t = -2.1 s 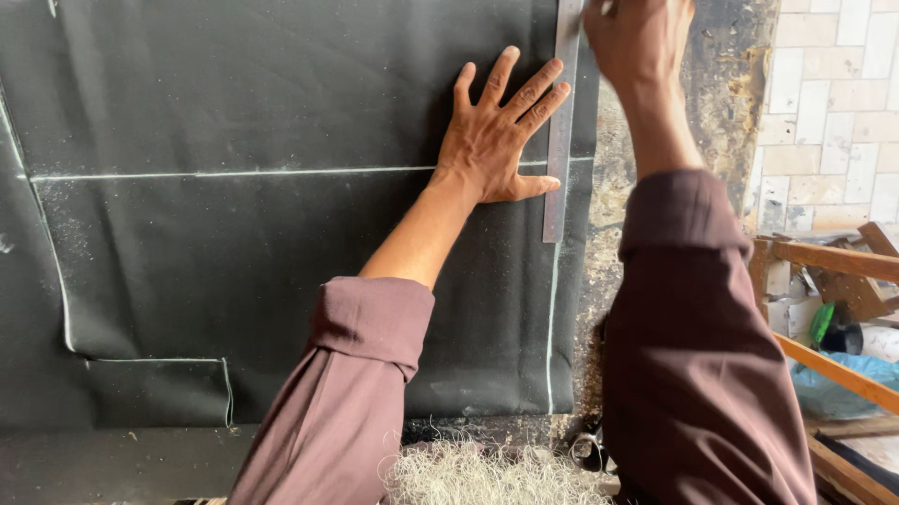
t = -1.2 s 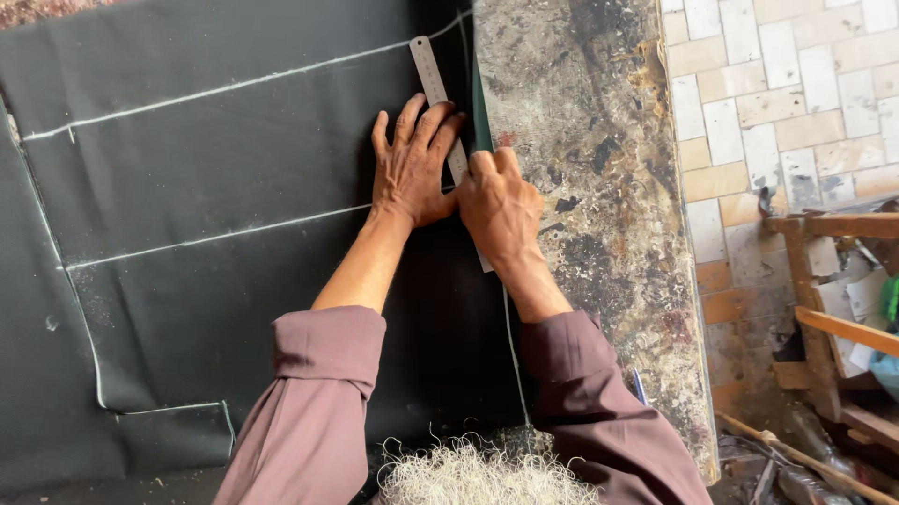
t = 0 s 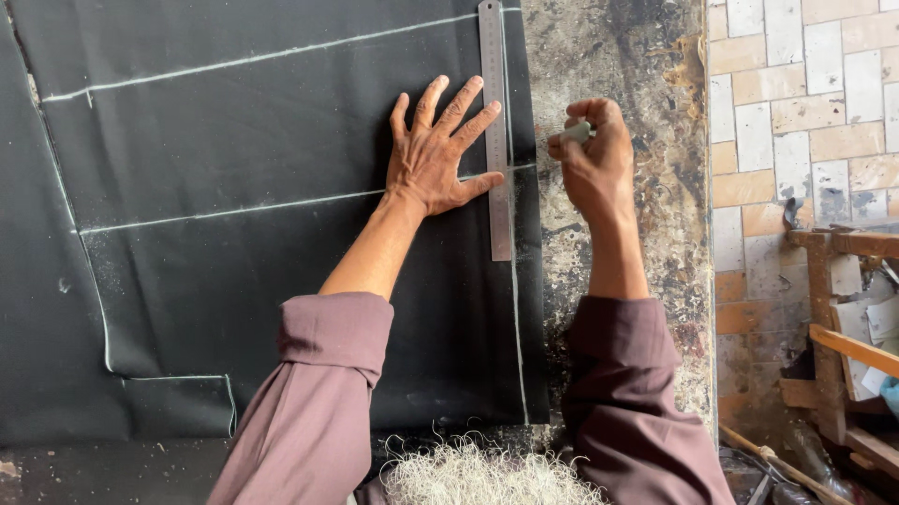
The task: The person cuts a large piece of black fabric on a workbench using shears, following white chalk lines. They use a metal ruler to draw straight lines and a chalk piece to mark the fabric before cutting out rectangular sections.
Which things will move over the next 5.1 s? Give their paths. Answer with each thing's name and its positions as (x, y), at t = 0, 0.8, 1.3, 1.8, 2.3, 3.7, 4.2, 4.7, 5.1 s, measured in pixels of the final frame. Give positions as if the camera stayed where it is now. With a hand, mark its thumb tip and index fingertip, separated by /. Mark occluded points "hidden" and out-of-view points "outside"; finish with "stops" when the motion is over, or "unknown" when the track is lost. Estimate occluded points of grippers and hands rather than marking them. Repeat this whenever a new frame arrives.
metal ruler: (496, 130) (429, 115) (439, 128) (485, 138) (509, 142) (508, 151) (506, 155) (476, 227) (347, 456)
pale green tailor's chalk: (576, 132) (508, 5) hidden hidden hidden hidden hidden (562, 265) (562, 265)
black-handled shears: (616, 374) (616, 374) (616, 374) (616, 374) (616, 374) (616, 374) (616, 374) (609, 379) (589, 402)
long chalk-marked black fabric panel: (281, 70) (281, 70) (281, 70) (280, 71) (285, 69) (286, 74) (275, 49) stops
notched black fabric panel: (281, 288) (281, 288) (281, 288) (287, 276) (287, 279) (282, 281) (307, 297) stops
left hand: (506, 186)/(497, 109) (503, 188)/(488, 102) (507, 190)/(493, 105) (499, 178)/(484, 103) (487, 170)/(475, 108) (478, 166)/(467, 120) (479, 167)/(467, 122) (599, 204)/(600, 118) (377, 405)/(354, 368)
right hand: (568, 139)/(571, 112) (512, 6)/outside (531, 136)/(526, 143) (528, 269)/(549, 273) (502, 259)/(530, 246) (509, 277)/(509, 244) (516, 275)/(552, 236) (617, 357)/(627, 351) (598, 425)/(622, 412)

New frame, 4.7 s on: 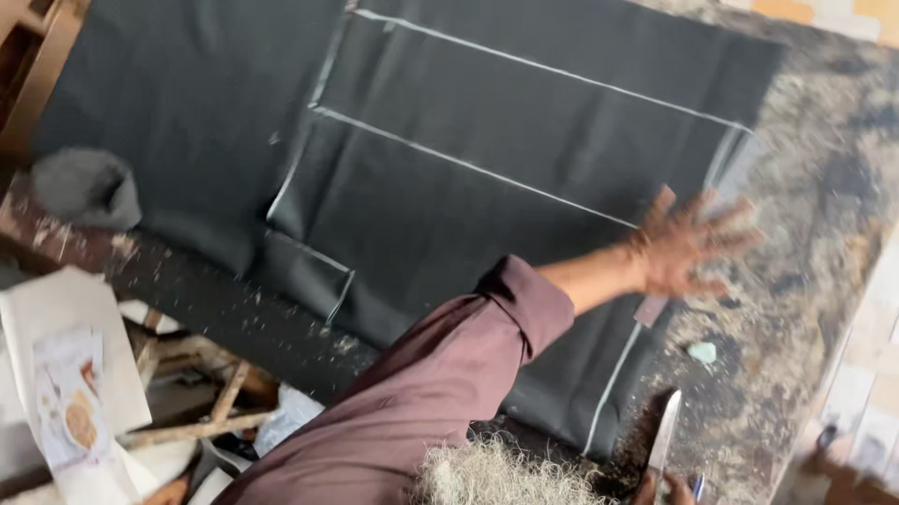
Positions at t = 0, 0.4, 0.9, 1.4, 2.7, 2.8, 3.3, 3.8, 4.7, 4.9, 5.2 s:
metal ruler: (702, 224) (770, 234) stops
black-handled shears: (660, 449) (635, 460) (650, 467) (611, 488) (527, 502) (529, 488) (530, 479) (535, 480) (552, 415) (553, 410) (562, 405)
left hand: (727, 294)/(756, 236) (451, 358)/(456, 316) (335, 357)/(320, 321) (546, 346)/(550, 297) (526, 394)/(541, 345) (526, 395)/(540, 347) (525, 395)/(539, 348) (528, 394)/(542, 347) (526, 399)/(533, 331) (522, 396)/(531, 326) (523, 394)/(531, 323)
right hand: (661, 444)/(670, 446) outside/(639, 502) (620, 489)/outside outside outside outside (510, 492)/outside (513, 496)/outside (535, 428)/(533, 448) (536, 416)/(537, 443) (545, 402)/(554, 429)

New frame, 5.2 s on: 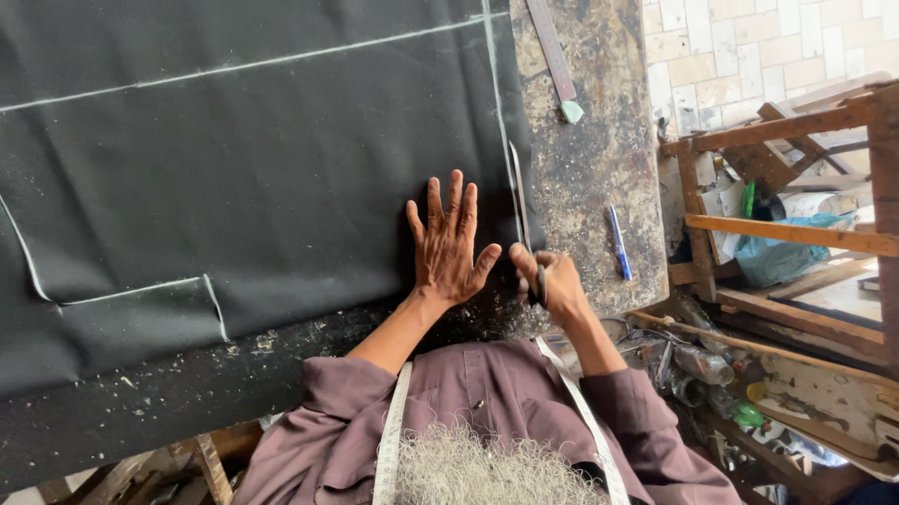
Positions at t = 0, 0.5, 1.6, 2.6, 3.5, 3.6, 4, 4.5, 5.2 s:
black-handled shears: (527, 236) (522, 202) (511, 101) (506, 98) (552, 25) (556, 25) (567, 11) (574, 10) (537, 7)
left hand: (500, 244)/(464, 182) (498, 239)/(465, 172) (441, 85)/(426, 37) (441, 87)/(426, 42) (482, 203)/(463, 155) (490, 202)/(470, 156) (501, 202)/(483, 156) (503, 198)/(487, 151) (502, 197)/(485, 147)
right hand: (514, 243)/(522, 265) (514, 211)/(524, 244) (502, 107)/(508, 158) (495, 105)/(508, 151) (578, 19)/(601, 46) (582, 23)/(604, 37) (593, 14)/(609, 22) (604, 17)/(618, 13) (550, 17)/(567, 18)

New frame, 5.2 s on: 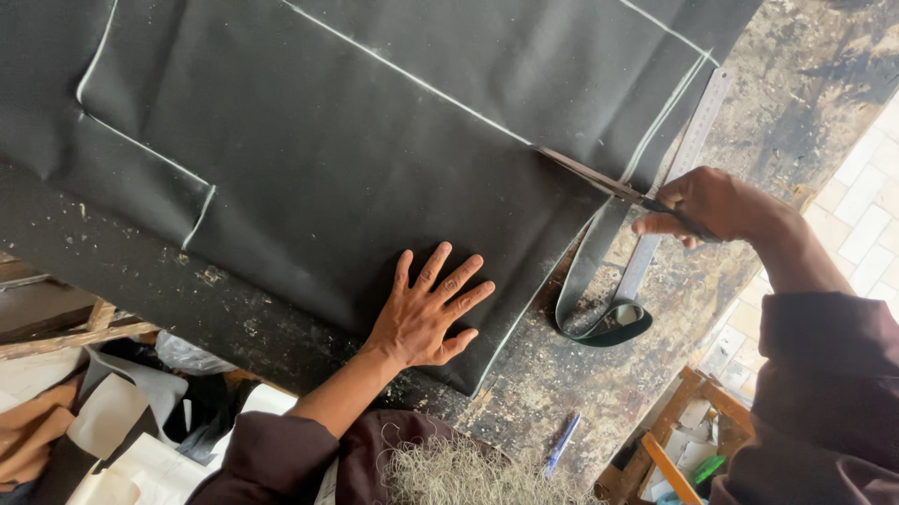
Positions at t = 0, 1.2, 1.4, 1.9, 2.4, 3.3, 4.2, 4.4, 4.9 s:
black-handled shears: (629, 195) (514, 142) (511, 143) (468, 117) (391, 91) (262, 41) outside outside outside
left hand: (472, 331)/(490, 281) (471, 330)/(487, 279) (471, 329)/(488, 278) (476, 327)/(491, 277) (473, 326)/(487, 273) (466, 322)/(480, 266) (472, 320)/(486, 261) stops
right hand: (631, 216)/(649, 221) (546, 171)/(584, 179) (546, 174)/(593, 185) (515, 153)/(561, 161) (447, 117)/(503, 131) (391, 96)/(454, 106) (284, 32)/(359, 56) (303, 44)/(375, 59) (245, 24)/(322, 37)

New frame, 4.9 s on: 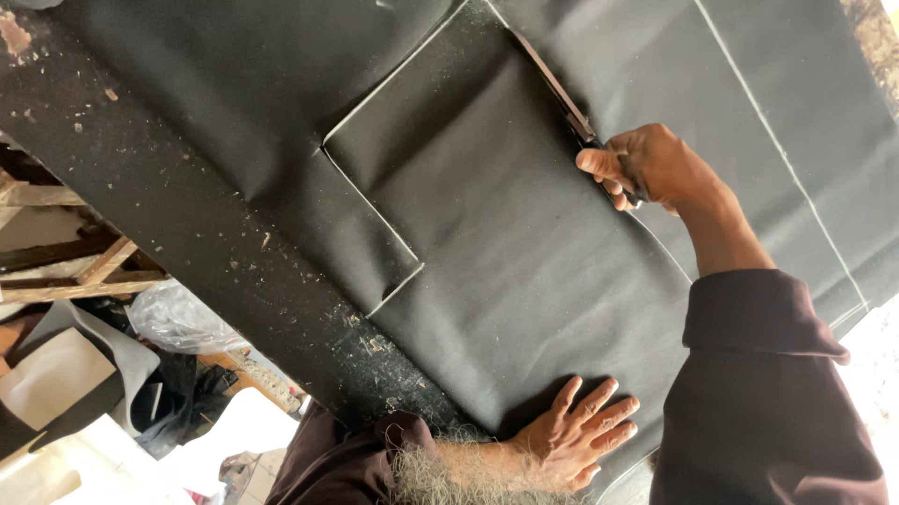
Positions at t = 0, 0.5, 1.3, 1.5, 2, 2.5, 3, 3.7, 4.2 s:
black-handled shears: (582, 129) (534, 92) outside outside outside stops
notched black fabric panel: (520, 274) (520, 274) (520, 274) (520, 274) (520, 274) (593, 290) (568, 284) (505, 227) (453, 84)
left hand: (596, 474)/(631, 424) (602, 477)/(633, 426) (624, 474)/(663, 431) (610, 459)/(642, 418) (508, 244)/(516, 224) (463, 167)/(433, 84) (452, 192)/(443, 109) (454, 177)/(433, 157) (381, 105)/(305, 106)
right hand: (578, 159)/(615, 190) (545, 111)/(576, 155) (705, 455)/(694, 468) outside outside (632, 471)/(642, 481) (664, 420)/(686, 419) (513, 314)/(534, 302) (352, 363)/(393, 284)

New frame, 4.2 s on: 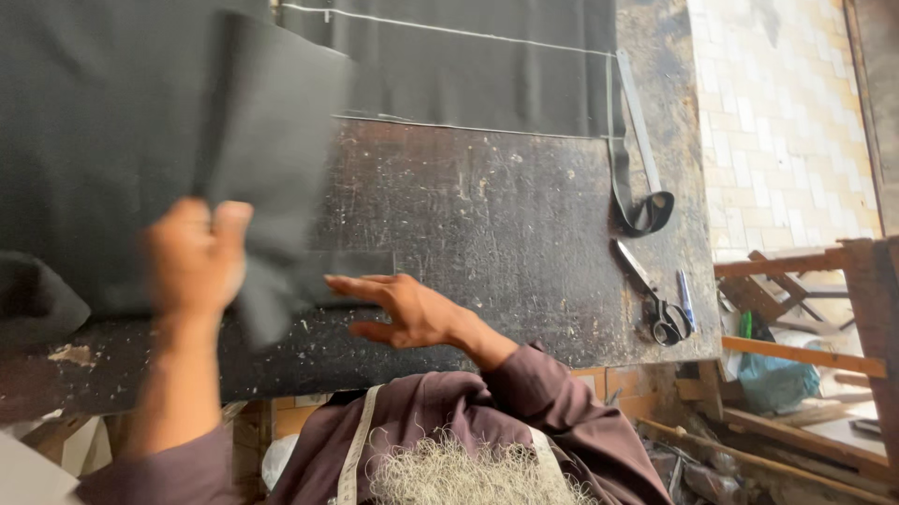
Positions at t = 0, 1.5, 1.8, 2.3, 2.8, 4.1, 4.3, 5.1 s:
black-handled shears: (655, 297) (717, 233) (669, 169) (638, 139) (635, 156) (643, 198) stops
long chalk-marked black fabric panel: (449, 45) (449, 45) (449, 45) (449, 45) (449, 45) (393, 144) (400, 189) (379, 199)
notched black fabric panel: (267, 168) hidden hidden hidden hidden (26, 225) stops
narrow black fabric strip: (642, 216) (623, 208) (623, 210) (618, 206) (622, 213) (610, 240) stops
left hand: (243, 204)/(212, 242) (601, 172)/(584, 157) (586, 170)/(584, 160) (585, 170)/(584, 160) (598, 172)/(595, 169) (194, 195)/(197, 181) (190, 269)/(194, 262) (188, 294)/(177, 292)
right hand: (360, 327)/(335, 270) (716, 270)/(715, 279) (694, 184)/(683, 200) (653, 162)/(653, 169) (658, 184)/(665, 181) (563, 229)/(557, 221) (554, 275)/(550, 265) (584, 281)/(587, 265)

